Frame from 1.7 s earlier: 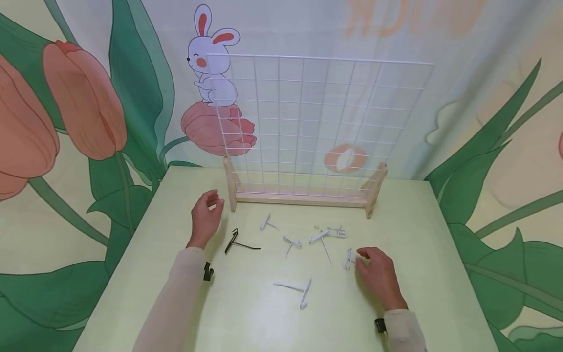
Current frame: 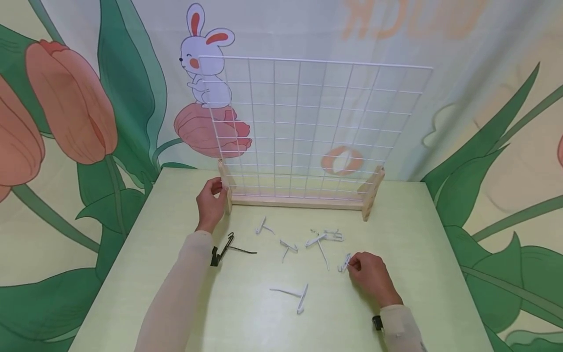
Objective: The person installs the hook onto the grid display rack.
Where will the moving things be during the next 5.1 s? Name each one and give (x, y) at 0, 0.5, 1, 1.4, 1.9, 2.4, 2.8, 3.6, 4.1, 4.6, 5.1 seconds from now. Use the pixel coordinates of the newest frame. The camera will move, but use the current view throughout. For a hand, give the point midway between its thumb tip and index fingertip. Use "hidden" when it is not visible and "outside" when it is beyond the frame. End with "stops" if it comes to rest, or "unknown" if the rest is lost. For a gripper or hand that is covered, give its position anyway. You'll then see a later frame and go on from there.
short white metal hook: (346, 262) (346, 263) (348, 260) (350, 252) (355, 237) (359, 219) (359, 208) (359, 184) (354, 160) (356, 128) (356, 114)
right hand: (345, 260) (345, 259) (347, 256) (349, 251) (352, 236) (356, 221) (357, 210) (356, 185) (353, 165) (351, 136) (350, 125)

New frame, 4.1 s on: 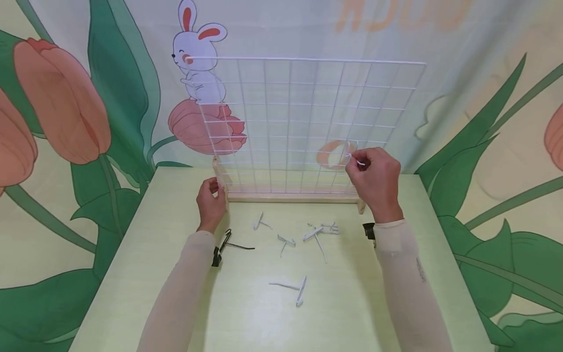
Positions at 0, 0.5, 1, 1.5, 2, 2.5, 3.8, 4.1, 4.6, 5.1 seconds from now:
short white metal hook: (348, 154) (350, 122) (350, 108) (348, 109) (346, 117) stops
right hand: (348, 159) (345, 130) (344, 119) (342, 118) (339, 124) (337, 125) (337, 171) (334, 188) (331, 206) (330, 224)

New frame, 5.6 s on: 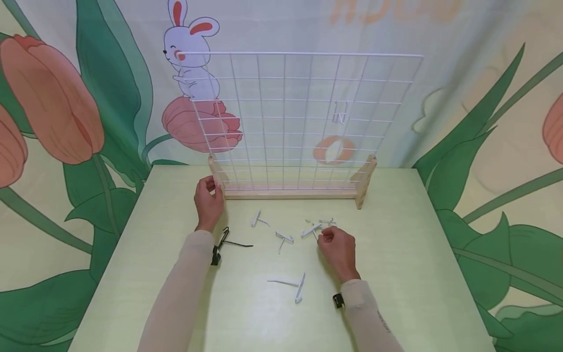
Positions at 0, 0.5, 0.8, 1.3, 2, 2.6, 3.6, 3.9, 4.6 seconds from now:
right hand: (319, 230) (314, 230) (312, 230) (313, 231) (314, 231) (314, 232) (311, 236) (308, 237) (300, 238)

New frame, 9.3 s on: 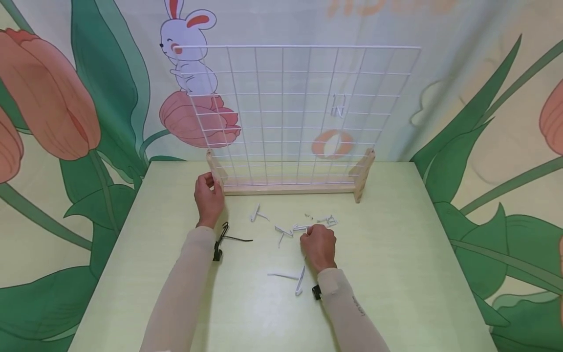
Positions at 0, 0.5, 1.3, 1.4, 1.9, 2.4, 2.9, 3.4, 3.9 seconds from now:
long white metal hook: (304, 230) (302, 227) (306, 210) (307, 206) (310, 188) (314, 157) (314, 137) (315, 125) (317, 120)
right hand: (306, 234) (305, 229) (304, 212) (304, 210) (307, 194) (313, 161) (311, 147) (311, 137) (313, 132)

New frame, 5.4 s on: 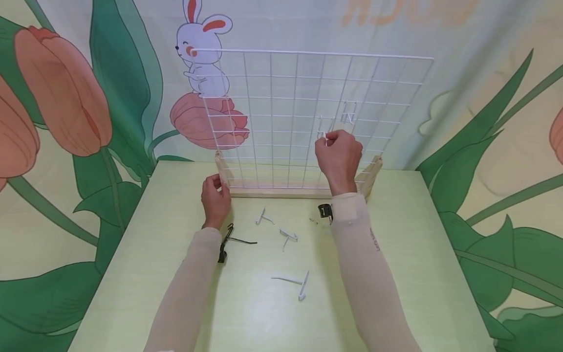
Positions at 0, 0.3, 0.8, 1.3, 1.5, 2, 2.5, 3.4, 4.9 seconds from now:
small white metal hook: (330, 227) (330, 227) (330, 227) (330, 227) (330, 227) (330, 227) (330, 227) (332, 226) (339, 196)
right hand: (321, 141) (323, 140) (327, 155) (331, 180) (332, 192) (335, 208) (334, 218) (330, 221) (336, 198)

